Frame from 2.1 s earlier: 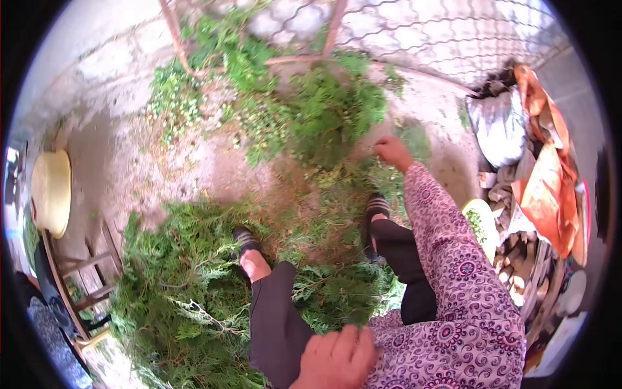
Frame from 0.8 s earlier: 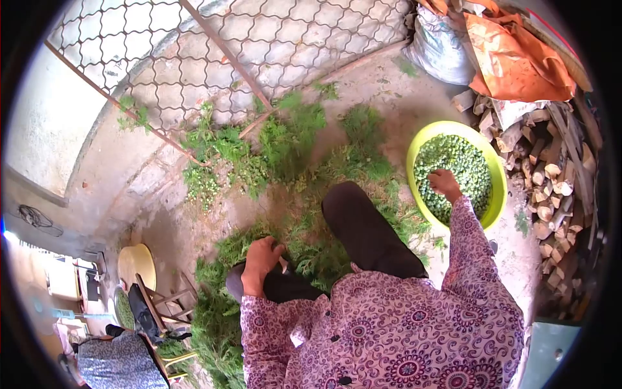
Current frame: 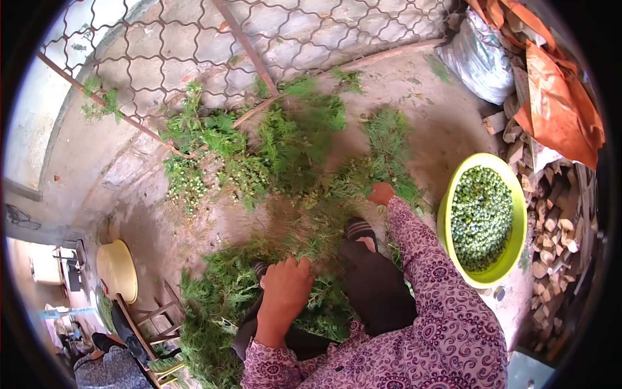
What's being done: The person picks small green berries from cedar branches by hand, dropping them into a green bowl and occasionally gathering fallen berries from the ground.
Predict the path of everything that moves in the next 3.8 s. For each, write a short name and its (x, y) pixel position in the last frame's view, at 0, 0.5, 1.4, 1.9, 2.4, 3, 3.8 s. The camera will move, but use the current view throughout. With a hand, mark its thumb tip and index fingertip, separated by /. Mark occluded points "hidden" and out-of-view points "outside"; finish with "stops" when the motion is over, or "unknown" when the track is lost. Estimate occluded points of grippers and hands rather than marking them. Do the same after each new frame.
small cedar sprig with berries: (356, 185) (351, 196) (244, 251) (221, 247) (225, 235) (234, 250) (230, 293)
left hand: (312, 278)/(304, 270) (330, 255)/(319, 236) (221, 242)/(224, 232) (217, 239)/(222, 233) (227, 241)/(228, 234) (209, 251)/(216, 240) (211, 269)/(225, 263)
right hand: (368, 196)/(374, 192) (377, 181)/(379, 178) (295, 182)/(285, 187) (249, 244)/(254, 240) (246, 238)/(253, 231) (286, 198)/(282, 193) (244, 277)/(248, 279)

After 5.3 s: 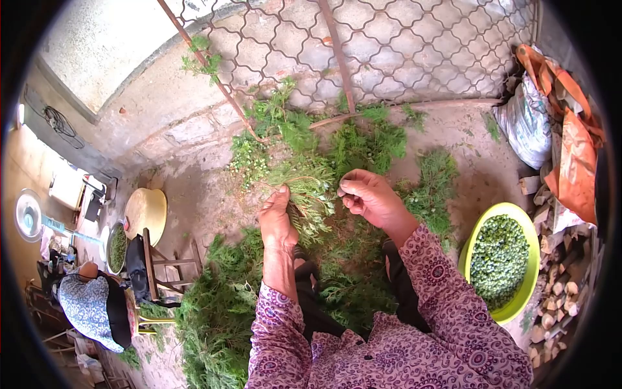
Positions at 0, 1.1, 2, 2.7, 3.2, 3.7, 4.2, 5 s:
left hand: (282, 186)/(284, 187) (302, 191)/(301, 194) (298, 191)/(301, 194) (279, 191)/(279, 200) (297, 188)/(296, 200) (281, 190)/(285, 196) (290, 189)/(294, 192) (313, 199)/(303, 199)
right hand: (345, 184)/(345, 184) (338, 196)/(336, 194) (332, 203)/(333, 204) (354, 193)/(349, 192) (324, 195)/(327, 198) (336, 207)/(331, 214) (321, 210)/(321, 208) (333, 205)/(334, 204)

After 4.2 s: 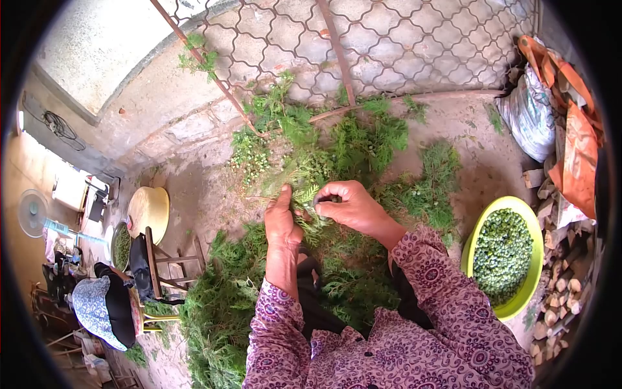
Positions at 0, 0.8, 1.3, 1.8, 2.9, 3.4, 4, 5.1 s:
small cedar sprig with berries: (303, 199) (306, 188) (302, 188) (296, 190) (302, 194) (300, 188) (294, 189) (281, 196)
left hand: (286, 186)/(290, 189) (309, 196)/(300, 196) (294, 187)/(296, 197) (287, 188)/(289, 198) (286, 186)/(290, 194) (293, 190)/(295, 194) (282, 186)/(283, 196) (273, 187)/(275, 194)
right hand: (317, 207)/(317, 204) (328, 202)/(330, 201) (320, 202)/(324, 197) (329, 197)/(330, 200) (317, 204)/(320, 208) (322, 200)/(329, 211) (320, 195)/(322, 204) (327, 199)/(327, 204)

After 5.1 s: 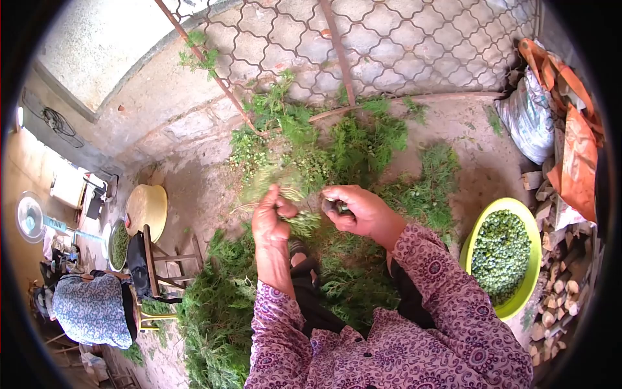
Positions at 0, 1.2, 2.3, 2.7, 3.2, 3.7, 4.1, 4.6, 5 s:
small cedar sprig with berries: (282, 194) (302, 191) (305, 185) (302, 186) (309, 193) (299, 183) (300, 185) (298, 190) (299, 191)
left hand: (274, 185)/(275, 192) (288, 188)/(295, 185) (301, 193)/(307, 191) (296, 192)/(301, 191) (306, 193)/(306, 190) (291, 190)/(300, 197) (288, 188)/(293, 194) stops
right hand: (328, 197)/(327, 203) (319, 196)/(321, 200) (321, 199)/(322, 206) (327, 193)/(322, 196) (319, 200)/(316, 197) (328, 189)/(327, 193) (322, 204)/(322, 203) (309, 215)/(312, 208) (310, 211)/(314, 212)

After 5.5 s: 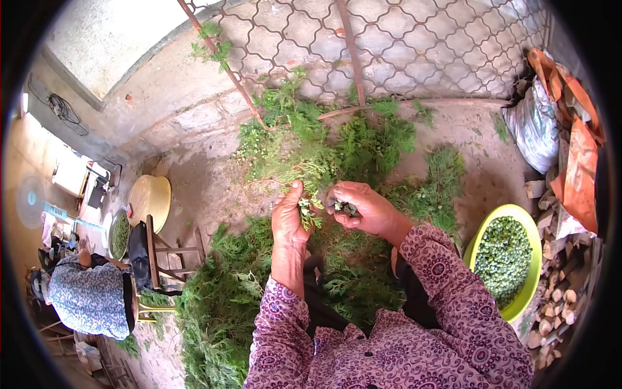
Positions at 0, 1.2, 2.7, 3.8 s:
small cedar sprig with berries: (305, 185) (314, 184) (317, 187) (318, 188)
handful of small green berries: (345, 208) hidden (362, 195) (355, 200)
left hand: (297, 181)/(301, 186) (313, 184)/(311, 186) (313, 189)/(309, 189) (314, 189)/(312, 189)
right hand: (338, 192)/(332, 199) (331, 200)/(334, 204) (357, 178)/(348, 186) (346, 188)/(343, 193)

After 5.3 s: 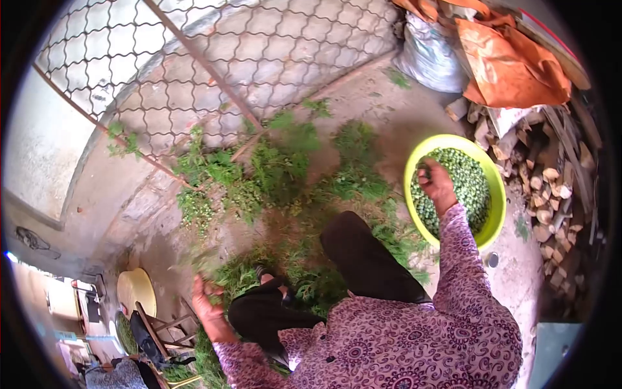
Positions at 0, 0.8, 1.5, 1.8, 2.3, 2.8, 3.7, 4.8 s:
bushy cedar branch: (356, 146) (356, 146) (356, 146) (356, 146) (355, 148) (299, 186) (222, 218) (244, 190)
left hand: (198, 276)/(202, 281) (213, 360)/(207, 361) (266, 241)/(259, 228) (264, 241)/(256, 229) (254, 240)/(246, 229) (251, 237)/(242, 225) (226, 216)/(222, 213) (253, 195)/(252, 192)
right hand: (423, 158)/(422, 160) (459, 178)/(461, 172) (359, 190)/(363, 187) (357, 197)/(361, 195) (358, 182)/(364, 186) (301, 146)/(300, 150) (217, 201)/(211, 203) (261, 185)/(253, 179)

